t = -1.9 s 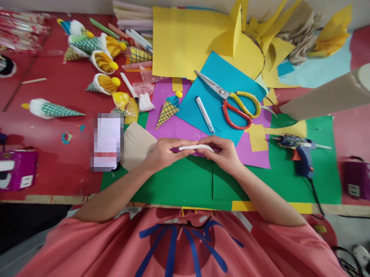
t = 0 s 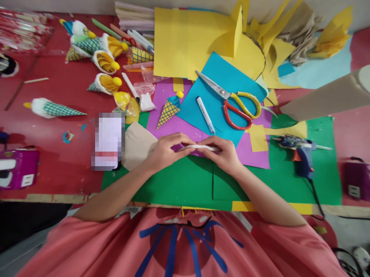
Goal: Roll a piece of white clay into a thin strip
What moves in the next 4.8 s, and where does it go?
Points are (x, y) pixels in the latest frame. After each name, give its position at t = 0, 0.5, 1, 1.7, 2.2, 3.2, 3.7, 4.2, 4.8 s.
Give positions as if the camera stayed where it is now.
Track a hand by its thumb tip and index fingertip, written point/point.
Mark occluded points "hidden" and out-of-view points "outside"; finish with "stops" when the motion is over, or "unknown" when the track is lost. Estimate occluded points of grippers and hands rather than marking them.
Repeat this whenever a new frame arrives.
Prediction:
left hand: (195, 149)/(195, 146) (195, 151)/(194, 141) (196, 151)/(194, 138) (194, 149)/(192, 144) (194, 153)/(197, 143) (196, 152)/(196, 143) (194, 149)/(196, 144) (195, 151)/(194, 146) (195, 151)/(193, 145)

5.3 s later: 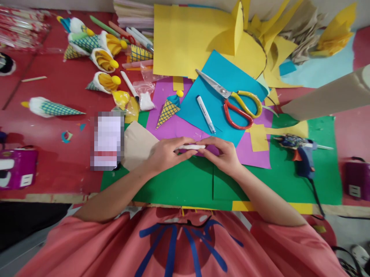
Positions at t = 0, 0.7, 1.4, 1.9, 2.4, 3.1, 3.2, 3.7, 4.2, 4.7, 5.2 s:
left hand: (195, 152)/(195, 142) (195, 150)/(195, 144) (196, 154)/(194, 145) (196, 154)/(194, 145) (193, 151)/(195, 145) (193, 145)/(191, 153) (193, 145)/(189, 153) (195, 152)/(195, 144) (195, 153)/(197, 145) (195, 153)/(197, 142) (194, 151)/(197, 147)
right hand: (199, 150)/(194, 145) (200, 148)/(197, 147) (198, 153)/(193, 144) (197, 154)/(192, 148) (198, 152)/(193, 147) (197, 156)/(194, 140) (199, 157)/(196, 134) (199, 158)/(195, 135) (199, 156)/(194, 140) (199, 150)/(197, 145) (197, 154)/(193, 145)

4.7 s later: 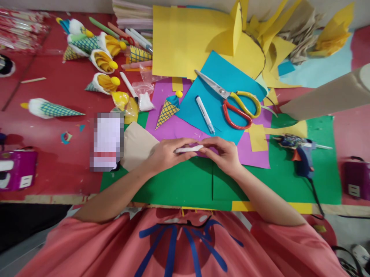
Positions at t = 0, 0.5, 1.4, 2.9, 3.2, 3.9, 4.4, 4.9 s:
left hand: (195, 154)/(196, 142) (193, 151)/(197, 148) (191, 149)/(191, 142) (191, 144)/(189, 144) (192, 145)/(191, 146) (193, 148)/(192, 147) stops
right hand: (199, 150)/(196, 145) (197, 154)/(192, 145) (197, 151)/(195, 140) (199, 152)/(196, 137) (199, 150)/(194, 145) (198, 148)/(196, 145) (200, 150)/(192, 144) (198, 148)/(195, 144)

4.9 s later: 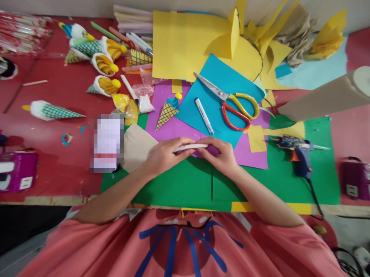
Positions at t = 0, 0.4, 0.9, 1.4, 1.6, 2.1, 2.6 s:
right hand: (197, 149)/(194, 145) (199, 147)/(197, 146) (200, 147)/(198, 144) (202, 144)/(201, 141) (196, 152)/(195, 144) stops

